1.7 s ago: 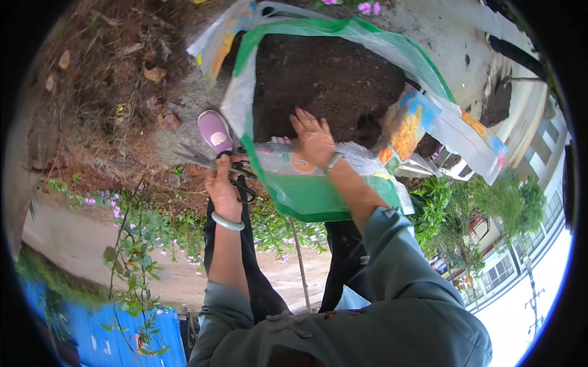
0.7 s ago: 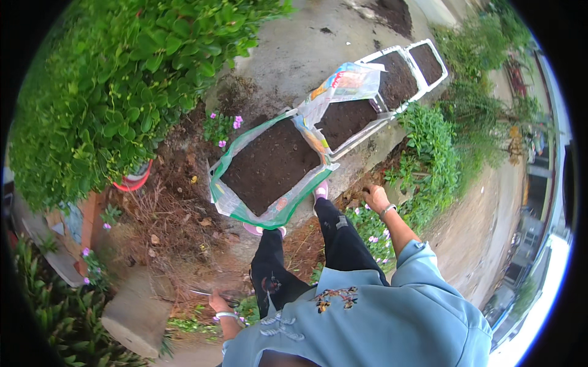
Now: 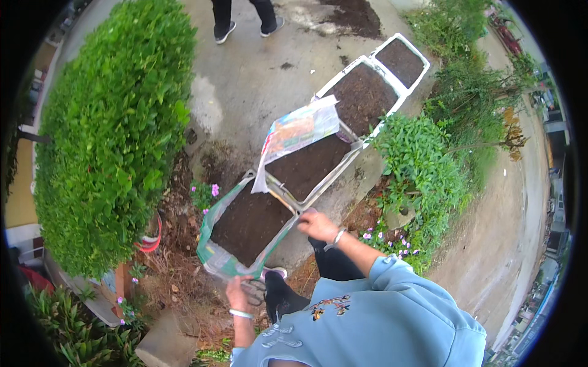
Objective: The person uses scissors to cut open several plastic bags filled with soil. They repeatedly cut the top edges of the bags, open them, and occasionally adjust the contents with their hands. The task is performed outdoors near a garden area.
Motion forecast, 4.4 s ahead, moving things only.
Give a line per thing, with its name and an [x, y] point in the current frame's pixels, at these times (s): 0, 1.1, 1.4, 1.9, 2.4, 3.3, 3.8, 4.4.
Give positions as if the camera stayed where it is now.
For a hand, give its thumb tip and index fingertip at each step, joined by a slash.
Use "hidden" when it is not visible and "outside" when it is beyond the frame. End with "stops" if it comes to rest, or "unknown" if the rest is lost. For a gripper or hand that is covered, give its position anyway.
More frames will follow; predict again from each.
black-handled scissors: [246, 287] [270, 252] [325, 217] [369, 221] [377, 223] [286, 278] [302, 292] [296, 295]
left hand: [238, 276]/[246, 278] [257, 260]/[265, 256] [250, 293]/[254, 291] [268, 307]/[272, 306] [273, 306]/[277, 305] [279, 271]/[282, 266] [306, 286]/[308, 282] [299, 290]/[300, 285]
right hand: [302, 228]/[303, 223] [288, 265]/[288, 252] [328, 233]/[328, 230] [364, 220]/[368, 223] [374, 222]/[380, 227] [286, 283]/[283, 271] [264, 200]/[267, 182] [247, 217]/[250, 198]

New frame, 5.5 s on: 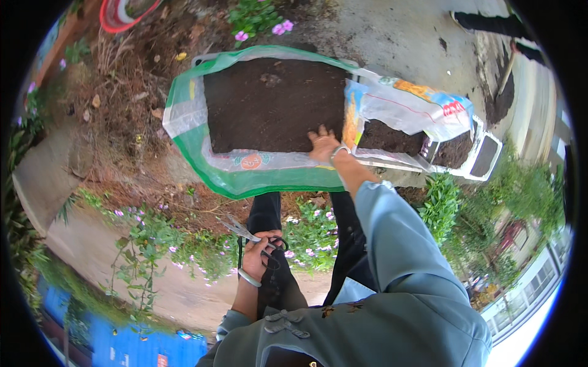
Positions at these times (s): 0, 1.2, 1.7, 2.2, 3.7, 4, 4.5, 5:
black-handled scissors: [256, 239] [445, 231] [433, 250] [400, 264] [413, 233] [399, 208] [373, 177] [350, 163]
white sack with blue and orange print: [418, 110] [418, 110] [430, 105] [413, 62] [419, 91] stops
left hand: [267, 238]/[273, 236] [457, 216]/[452, 207] [463, 110]/[466, 77] [434, 34]/[423, 27] [363, 37]/[345, 36] [321, 182]/[305, 196] [325, 180]/[325, 177] [325, 195]/[327, 189]
right hand: [315, 151]/[313, 131] [439, 254]/[448, 218] [429, 265]/[424, 258] [399, 271]/[394, 272] [416, 243]/[408, 245] [406, 217]/[396, 223] [374, 175]/[384, 183] [355, 163]/[368, 166]

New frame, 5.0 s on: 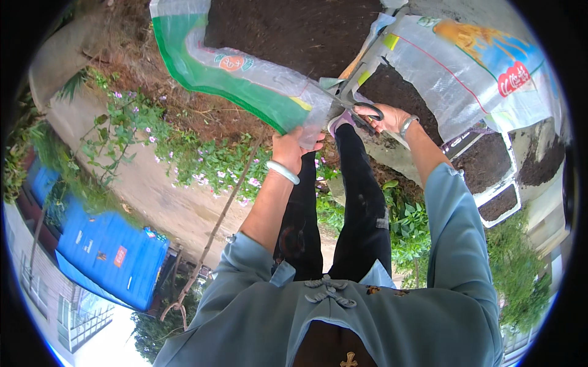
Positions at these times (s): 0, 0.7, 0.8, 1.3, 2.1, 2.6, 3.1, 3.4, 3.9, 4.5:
black-handled scissors: [349, 106] [341, 110] [343, 109] [337, 108] [295, 84] [276, 73] [266, 73] [276, 75] stops
green-edged plastic sack: [241, 77] [240, 80] [243, 78] [243, 82] [243, 91] [240, 92] stops
left hand: [300, 126]/[307, 122] [298, 133]/[304, 127] [298, 134]/[305, 128] [296, 135]/[304, 128] [276, 145]/[285, 137] [270, 150]/[280, 142] [260, 155]/[270, 143] [254, 156]/[264, 144] [254, 157]/[265, 144] [248, 160]/[259, 149]
right hand: [354, 108]/[370, 120] [341, 107]/[355, 119] [341, 107]/[354, 118] [330, 101]/[337, 114] [283, 81]/[301, 92] [267, 71]/[282, 87] [266, 69]/[284, 83] [272, 68]/[290, 83] [270, 68]/[272, 84] [270, 72]/[276, 85]

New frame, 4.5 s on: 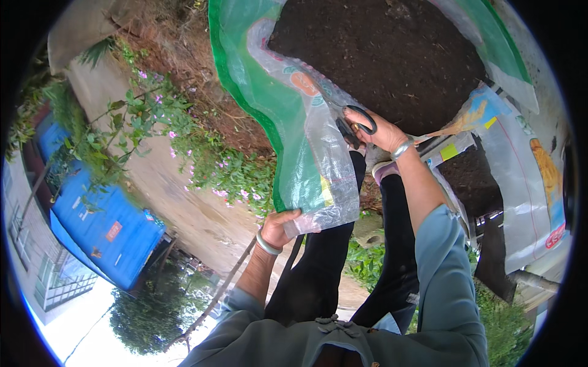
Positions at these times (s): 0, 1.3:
left hand: [297, 211]/[309, 196] [272, 126]/[275, 121]
right hand: [347, 110]/[345, 125] [351, 103]/[360, 125]

